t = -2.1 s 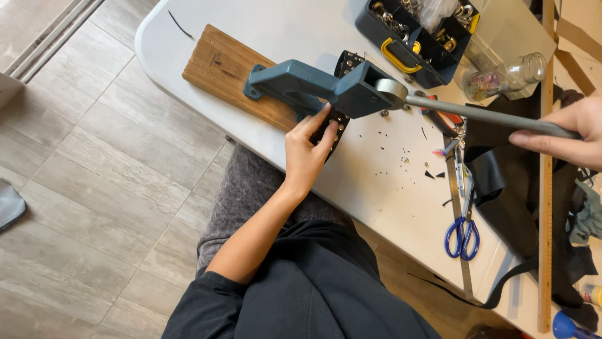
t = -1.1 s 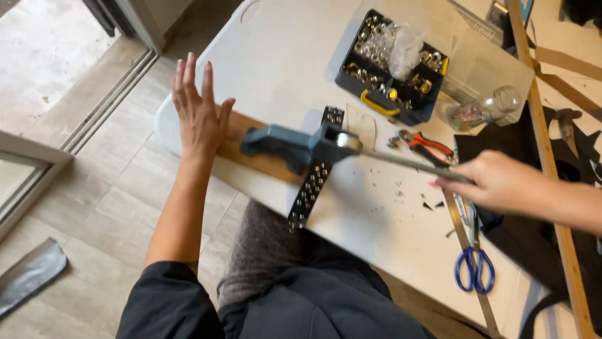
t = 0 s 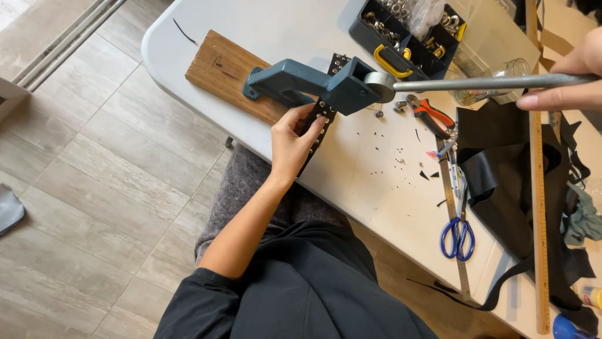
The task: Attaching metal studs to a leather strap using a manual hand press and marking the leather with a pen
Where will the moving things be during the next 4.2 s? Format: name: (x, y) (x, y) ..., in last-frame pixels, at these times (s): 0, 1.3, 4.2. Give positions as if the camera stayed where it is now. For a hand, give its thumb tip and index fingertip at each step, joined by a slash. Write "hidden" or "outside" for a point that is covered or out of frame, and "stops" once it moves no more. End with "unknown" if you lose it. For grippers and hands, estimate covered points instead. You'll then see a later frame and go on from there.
blue hand press with lever and wooden base: (310, 83) (303, 97) hidden
black studded leather strap: (323, 113) (314, 134) (323, 119)
left hand: (322, 119)/(319, 108) (226, 10)/outside (323, 121)/(320, 112)
right hand: (520, 105)/(539, 108) (456, 168)/(442, 157) unknown

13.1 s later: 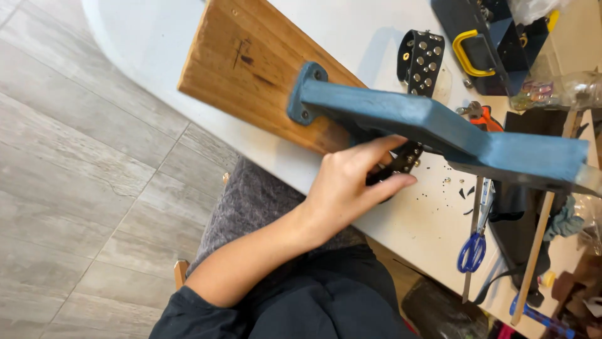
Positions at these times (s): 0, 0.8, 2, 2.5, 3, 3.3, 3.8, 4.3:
blue hand press with lever and wooden base: hidden (378, 136) (439, 180) (382, 133) (365, 120) (360, 119) (371, 142) (384, 150)
black studded leather strap: (410, 146) (397, 110) (372, 156) (387, 166) (387, 169) (387, 173) (406, 154) (406, 154)
left hand: (413, 180)/(403, 136) (292, 52)/(274, 52) (382, 179)/(373, 155) (387, 187)/(382, 154) (387, 183)/(380, 157) (386, 183)/(381, 155) (288, 28)/outside (300, 88)/(272, 56)

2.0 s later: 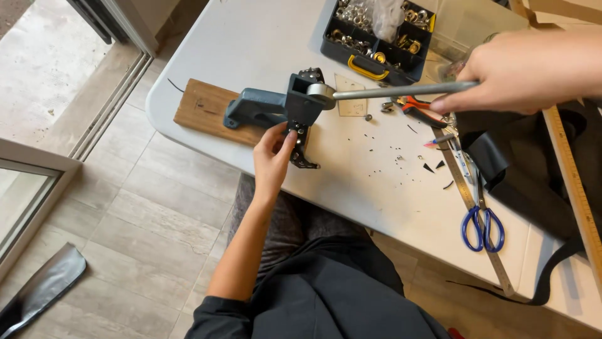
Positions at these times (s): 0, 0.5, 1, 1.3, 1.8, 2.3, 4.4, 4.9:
black studded leather strap: (298, 130) (310, 134) (309, 134) (308, 135) (303, 115) (303, 115) (305, 137) (307, 135)
left hand: (293, 134)/(290, 125) (302, 140)/(298, 124) (303, 138)/(297, 126) (300, 138)/(298, 125) (224, 78)/(207, 43) (220, 94)/(206, 86) (315, 146)/(294, 126) (316, 145)/(296, 126)
right hand: (431, 110)/(480, 120) (459, 95)/(513, 100) (466, 107)/(483, 108) (461, 120)/(483, 130) (465, 145)/(460, 145) (419, 140)/(429, 151) unknown

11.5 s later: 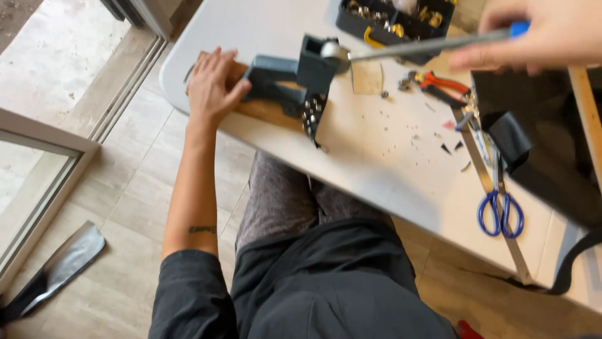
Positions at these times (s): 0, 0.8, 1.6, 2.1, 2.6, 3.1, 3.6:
blue hand press with lever and wooden base: (290, 73) (272, 84) (278, 77) (280, 80) (282, 83) (274, 93) (269, 82)
black studded leather strap: (315, 105) (315, 105) (304, 107) (302, 104) (301, 107) (297, 110) (297, 110)
left hand: (254, 83)/(238, 48) (249, 96)/(235, 63) (298, 108)/(295, 102) (298, 107)/(289, 101) (304, 116)/(289, 105) (208, 58)/(190, 30) (195, 54)/(173, 32)
right hand: (450, 77)/(511, 85) (436, 104)/(436, 113) (447, 50)/(487, 54) unknown

